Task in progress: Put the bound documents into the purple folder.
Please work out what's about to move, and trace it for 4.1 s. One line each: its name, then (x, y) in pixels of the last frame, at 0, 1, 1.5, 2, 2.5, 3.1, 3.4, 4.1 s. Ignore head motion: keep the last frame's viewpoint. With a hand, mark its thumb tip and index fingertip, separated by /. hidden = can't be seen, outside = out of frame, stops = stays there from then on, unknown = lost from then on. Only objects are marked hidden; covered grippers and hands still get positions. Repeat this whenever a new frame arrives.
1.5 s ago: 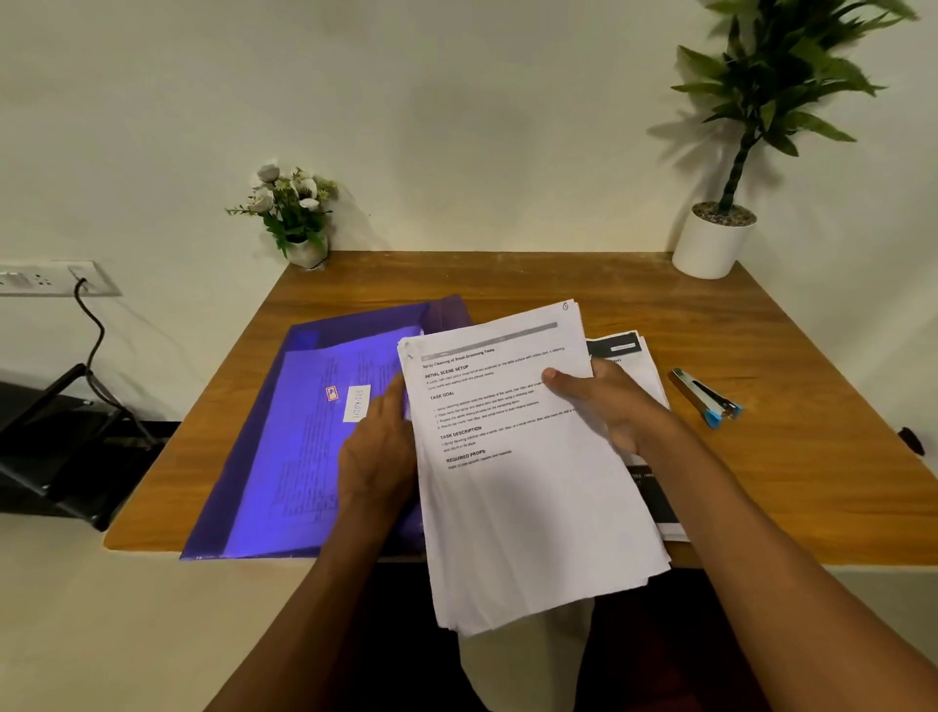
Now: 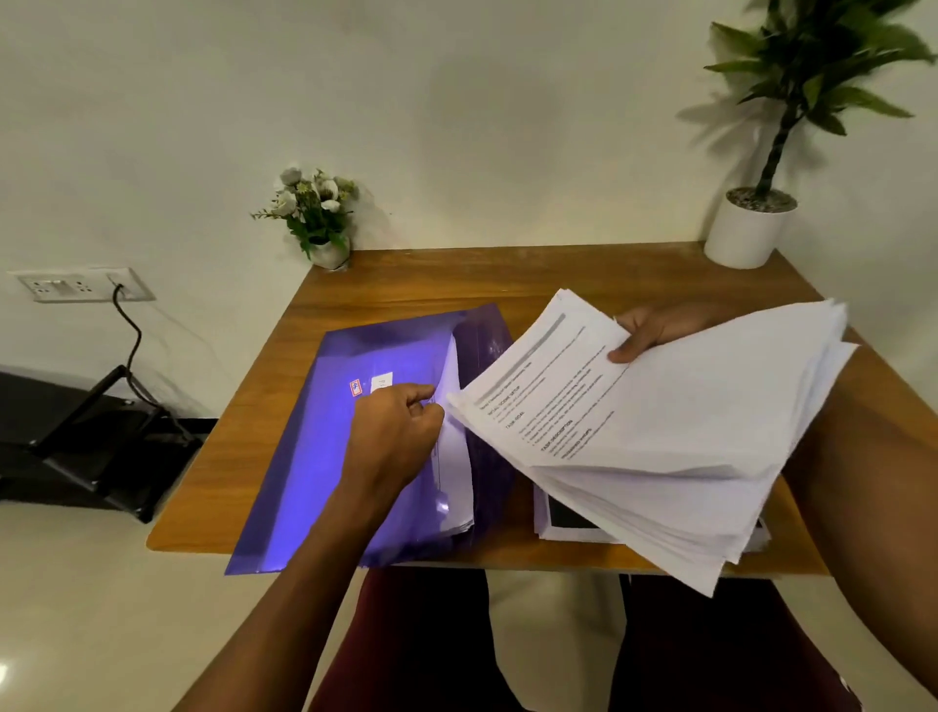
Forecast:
purple plastic folder: (366, 440) (389, 437) (384, 443) (385, 438) (385, 441) (375, 439) (375, 438) (386, 434)
bound white document with grey header: (660, 418) (456, 419) (420, 432) (420, 432) (420, 432) (420, 432) (420, 432) hidden
bound document with black bands: (601, 517) (601, 517) (601, 517) (651, 429) (643, 424) (614, 423) (569, 416) (503, 400)
left hand: (424, 405)/(433, 399) (446, 393)/(461, 397) (446, 429)/(464, 420) (446, 428)/(466, 421) (445, 426)/(465, 423) (438, 408)/(461, 401) (442, 405)/(456, 396) (444, 389)/(455, 375)
right hand: (609, 371)/(581, 368) (473, 372)/(502, 340) (577, 375)/(571, 357) (668, 404)/(719, 377) (687, 395)/(702, 407) (625, 376)/(621, 373) (565, 383)/(567, 384) (532, 333)/(542, 340)

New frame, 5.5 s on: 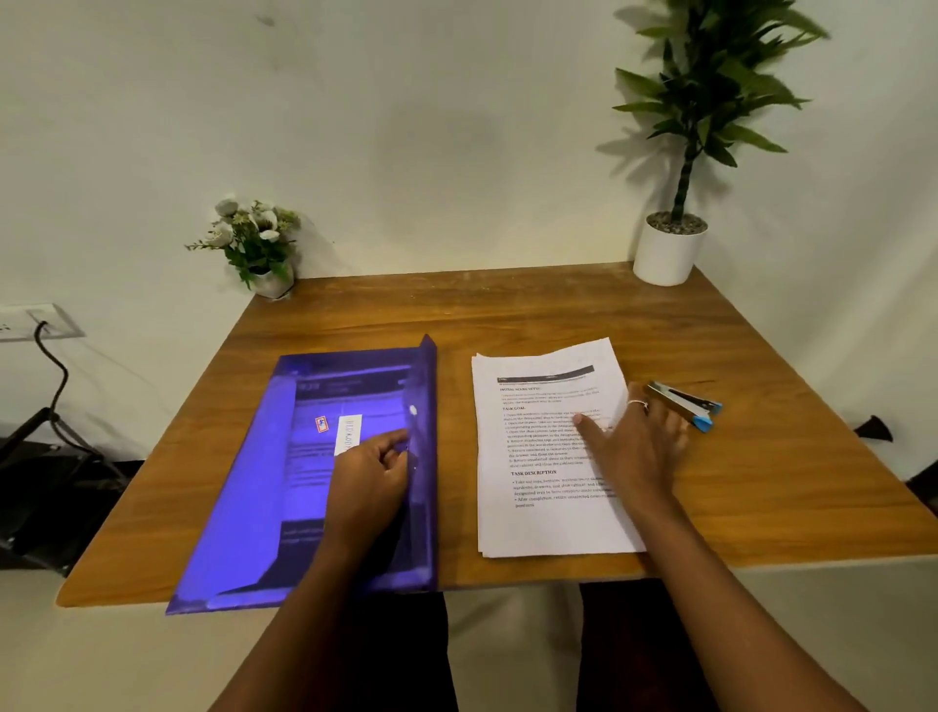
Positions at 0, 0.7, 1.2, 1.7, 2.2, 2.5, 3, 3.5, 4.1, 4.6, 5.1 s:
purple plastic folder: (322, 473) (325, 473) (318, 469) (320, 470) (336, 462) (336, 464) (351, 459) (345, 457) (358, 456) (380, 460) (426, 462)
bound white document with dense text: (557, 448) (590, 416) (545, 441) (514, 440) (439, 420) (412, 438) (375, 459) (367, 463) (375, 460) stops
left hand: (401, 446)/(412, 438) (413, 460)/(453, 454) (411, 457)/(447, 466) (401, 448)/(417, 432) (399, 424)/(410, 406) (414, 424)/(433, 403) (418, 431)/(441, 413) (413, 432)/(434, 413) (396, 412)/(403, 402) (445, 462)/(414, 412) (499, 455)/(460, 411)
right hand: (579, 417)/(637, 387) (621, 370)/(629, 365) (561, 396)/(563, 388) (518, 396)/(523, 387) (459, 379)/(463, 371) (439, 414)/(439, 403) (432, 436)/(411, 437) (422, 440)/(404, 437) (428, 445)/(440, 418) (512, 412)/(539, 383) (527, 389)/(524, 405)

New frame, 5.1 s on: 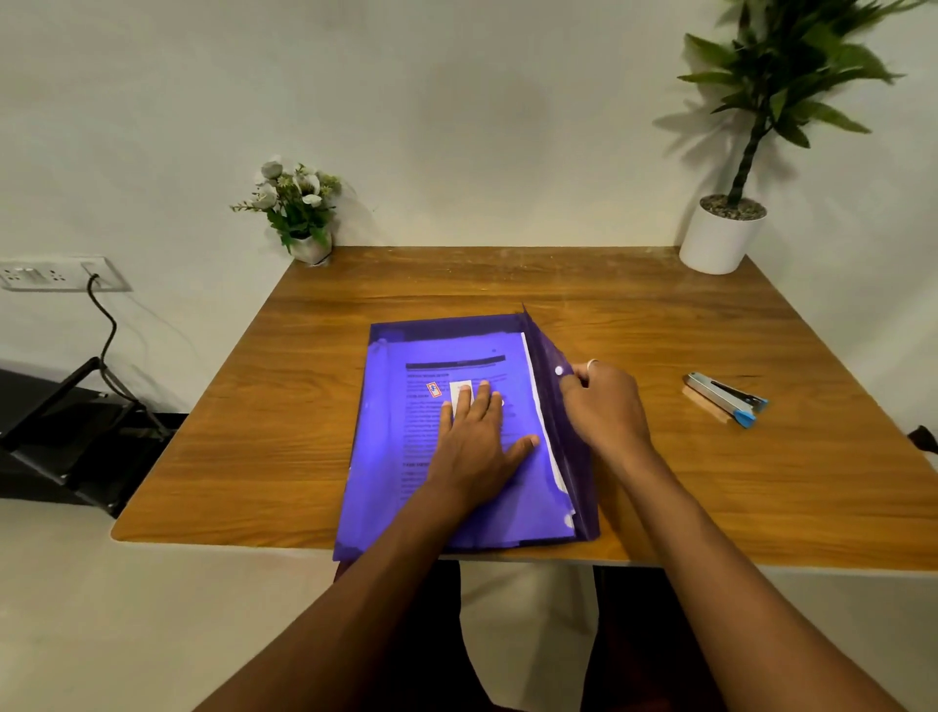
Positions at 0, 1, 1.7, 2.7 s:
purple plastic folder: (457, 436) (466, 436) (512, 430) (532, 392)
left hand: (531, 434)/(493, 388) (502, 434)/(473, 381) (532, 421)/(516, 376) (498, 387)/(494, 358)
right hand: (565, 371)/(560, 387) (512, 410)/(514, 419) (549, 434)/(558, 393) (565, 396)/(573, 357)

